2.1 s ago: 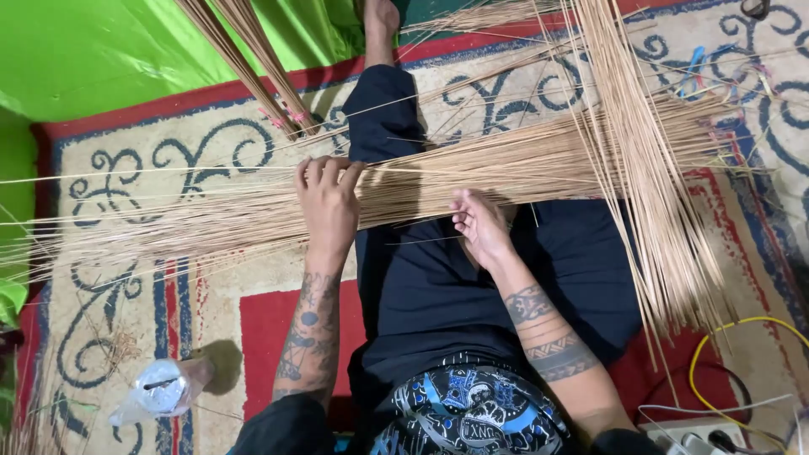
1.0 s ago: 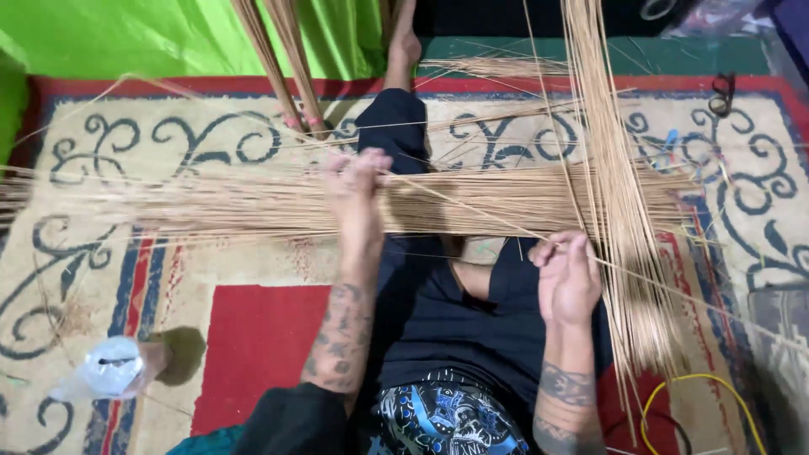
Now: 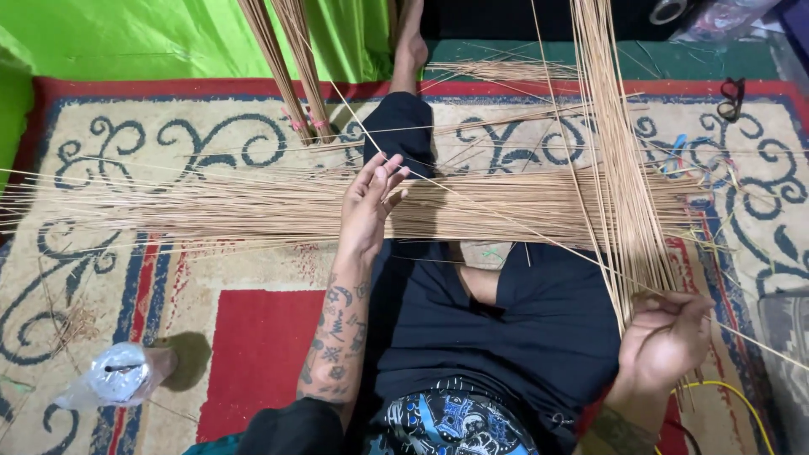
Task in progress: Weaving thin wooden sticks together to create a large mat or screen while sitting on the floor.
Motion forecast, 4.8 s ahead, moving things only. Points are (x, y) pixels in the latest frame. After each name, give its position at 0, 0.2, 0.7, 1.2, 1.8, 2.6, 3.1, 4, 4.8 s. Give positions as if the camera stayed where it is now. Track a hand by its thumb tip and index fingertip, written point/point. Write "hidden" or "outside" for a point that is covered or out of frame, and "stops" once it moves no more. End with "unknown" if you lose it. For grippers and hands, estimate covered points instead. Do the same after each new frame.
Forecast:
thin wooden stick: (499, 216) (498, 214) (515, 228) (500, 253) (492, 252) (493, 254) (496, 257) (547, 278) (522, 277)
left hand: (379, 171)/(383, 156) (379, 164)/(386, 157) (413, 175)/(414, 167) (467, 230)/(474, 227) (482, 248)/(486, 234) (487, 242)/(490, 231) (492, 245)/(495, 231) (535, 279)/(551, 282) (518, 271)/(535, 276)
right hand: (712, 302)/(676, 302) (717, 306)/(680, 306) (614, 283)/(606, 270) (534, 267)/(510, 256) (507, 266)/(496, 254) (503, 266)/(495, 262) (506, 265)/(497, 264) (572, 290)/(545, 274) (560, 296)/(528, 290)

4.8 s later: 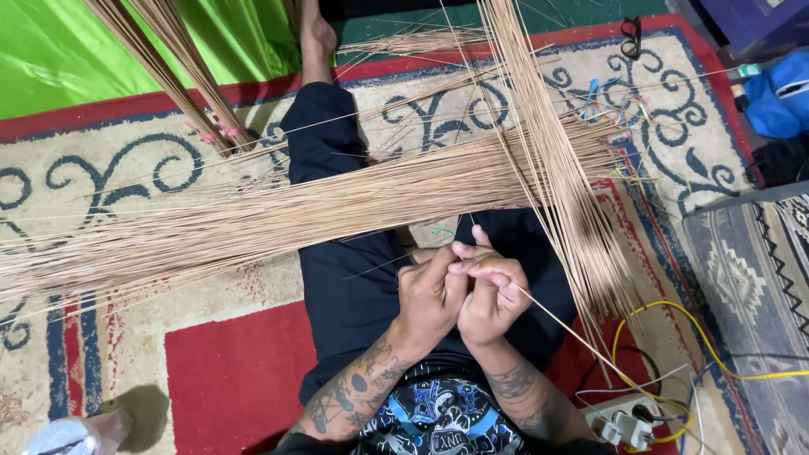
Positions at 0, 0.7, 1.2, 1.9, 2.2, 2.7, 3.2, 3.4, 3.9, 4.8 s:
thin wooden stick: (461, 262) (476, 237) (450, 249) (502, 183) (613, 126) hidden hidden hidden hidden hidden
left hand: (456, 257)/(473, 258) (245, 212)/(267, 193) (439, 243)/(432, 208) (285, 214)/(294, 152) (387, 208)/(389, 188) (382, 217)/(379, 202) (384, 234)/(381, 230) (367, 233)/(367, 229) (248, 214)/(264, 217) (311, 203)/(313, 188)
right hand: (500, 272)/(471, 272) (722, 250)/(703, 243) (471, 261)/(452, 247) (552, 303)/(529, 289) (611, 249)/(611, 229) (578, 173)/(589, 155) (436, 245)/(432, 237) (448, 241)/(444, 232) (419, 228)/(415, 209) (444, 247)/(428, 240)

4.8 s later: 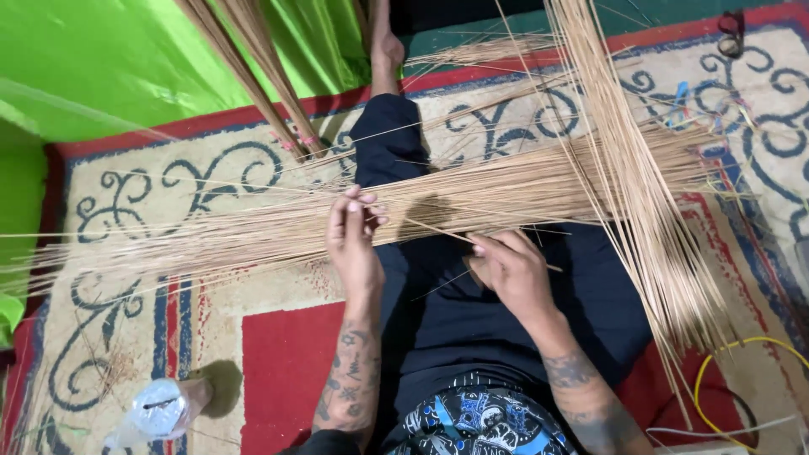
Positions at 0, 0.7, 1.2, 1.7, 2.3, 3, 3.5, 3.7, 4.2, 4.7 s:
small bundle of thin wooden sticks: (623, 152) (623, 152) (623, 152) (623, 152) (623, 152) (619, 136) (610, 127) (606, 129) (599, 122) (600, 134)
thin wooden stick: (341, 198) (337, 178) (405, 181) (638, 127) hidden hidden hidden hidden hidden hidden
left hand: (353, 203)/(355, 188) (381, 195)/(383, 187) (292, 192)/(309, 178) (426, 235)/(421, 208) (422, 229)/(418, 225) (628, 211)/(598, 208) (579, 192)/(585, 201) (574, 191)/(577, 192) (582, 154)/(579, 155) (592, 144)/(564, 146)
right hand: (483, 248)/(467, 240) (533, 272)/(525, 265) (618, 276)/(616, 275) (676, 251)/(680, 241) (644, 219)/(649, 208) (644, 247)/(683, 253) (630, 247)/(670, 244) (626, 251)/(664, 246) (627, 248)/(663, 243) (732, 303)/(731, 292)

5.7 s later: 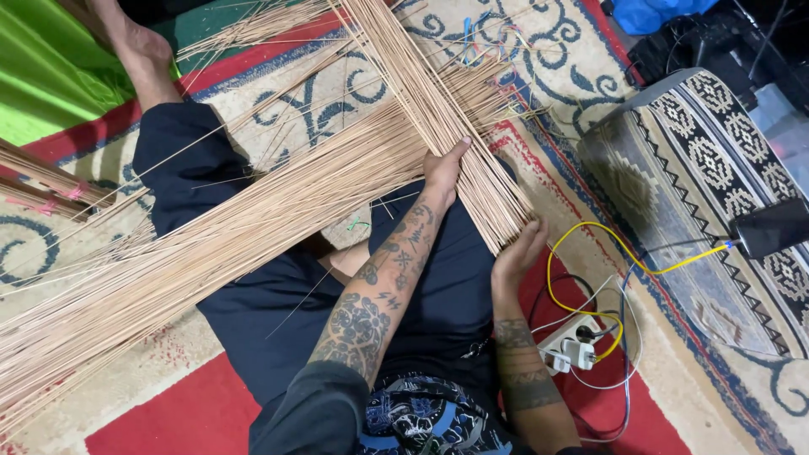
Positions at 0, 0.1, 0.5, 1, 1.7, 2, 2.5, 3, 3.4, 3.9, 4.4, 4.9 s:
small bundle of thin wooden sticks: (423, 99) (425, 94) (424, 97) (424, 96) (431, 89) (425, 90) (412, 91) (401, 81) (400, 92) (321, 98) (225, 74) (297, 85)
left hand: (467, 140)/(450, 147) (466, 141)/(449, 146) (465, 139)/(450, 148) (462, 141)/(447, 148) (473, 129)/(454, 139) (484, 127)/(462, 138) (455, 126)/(450, 139) (451, 133)/(449, 143) (459, 147)/(449, 153) (354, 172)/(344, 169) (196, 166)/(191, 162) (328, 144)/(328, 146)
right hand: (534, 217)/(542, 212) (538, 219)/(551, 212) (554, 210)/(552, 204) (555, 161)/(544, 166) (522, 172)/(511, 172) (469, 202)/(498, 172) (457, 203)/(468, 179) (455, 205)/(467, 184) (450, 206)/(460, 181) (358, 242)/(351, 210) (347, 244)/(337, 228) (374, 201)/(392, 179)

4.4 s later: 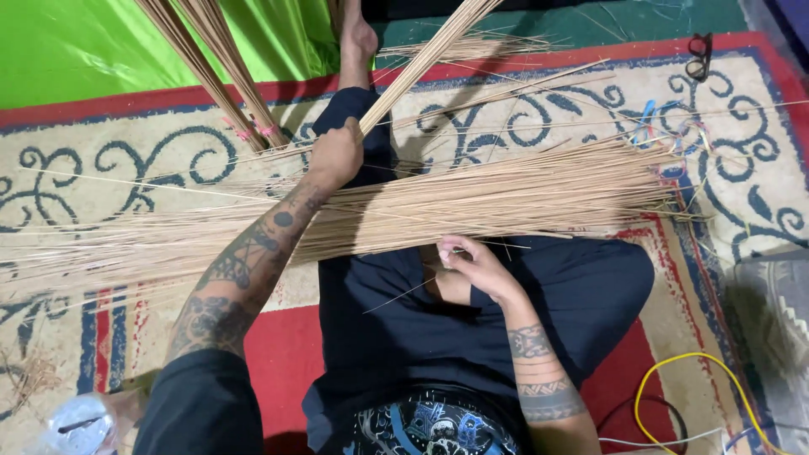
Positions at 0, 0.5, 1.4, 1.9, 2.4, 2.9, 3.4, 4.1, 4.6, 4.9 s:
small bundle of thin wooden sticks: (411, 76) (464, 103) (480, 115) (486, 132) (529, 128) (563, 113) (563, 108) (549, 127) (613, 160) (580, 155)
thin wooden stick: hidden (495, 263) (509, 238) (546, 232) hidden hidden hidden hidden hidden hidden
left hand: (355, 140)/(352, 136) (468, 162)/(465, 164) (484, 146)/(481, 147) (489, 167)/(486, 167) (544, 152)/(541, 151) (584, 160)/(579, 161) (581, 173)/(573, 173) (578, 200)/(572, 199) (625, 239)/(618, 236) (602, 242)/(597, 248)
right hand: (445, 256)/(442, 238) (489, 229)/(512, 216) (466, 263)/(472, 224) (535, 235)/(526, 222) (521, 232)/(499, 225) (615, 287)/(645, 267) (578, 253)/(624, 220) (568, 260)/(578, 251) (588, 295)/(612, 282) (576, 293)/(600, 283)

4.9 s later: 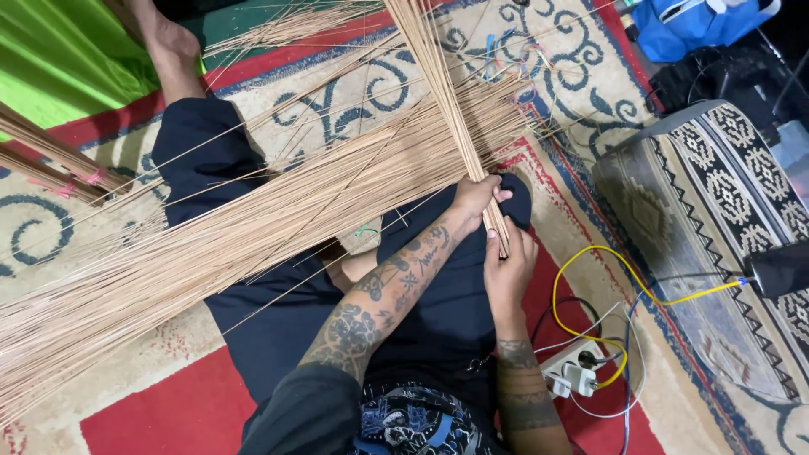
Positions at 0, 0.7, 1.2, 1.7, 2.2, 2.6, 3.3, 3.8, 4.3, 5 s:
small bundle of thin wooden sticks: (449, 104) (437, 100) (440, 98) (448, 112) (448, 112) (448, 112) (448, 112) (448, 112) (448, 112) (430, 86)
thin wooden stick: hidden hidden (479, 102) (483, 97) (533, 109) (463, 106) (479, 102) (483, 100) (665, 79) (448, 72)
left hand: (496, 178)/(494, 186) (500, 164)/(490, 168) (499, 162)/(464, 171) (457, 144)/(458, 168) (453, 149)/(458, 169) (450, 150)/(457, 170) (442, 156)/(450, 173) (430, 180)/(434, 190) (431, 189)/(436, 198) (448, 162)/(459, 177)
right hand: (488, 233)/(504, 217) (494, 221)/(506, 194) (488, 218)/(518, 199) (519, 201)/(519, 197) (548, 196)/(549, 187) (528, 212)/(534, 202) (545, 215)/(546, 208) (553, 207)/(562, 202) (620, 190)/(621, 175) (468, 178)/(480, 158)

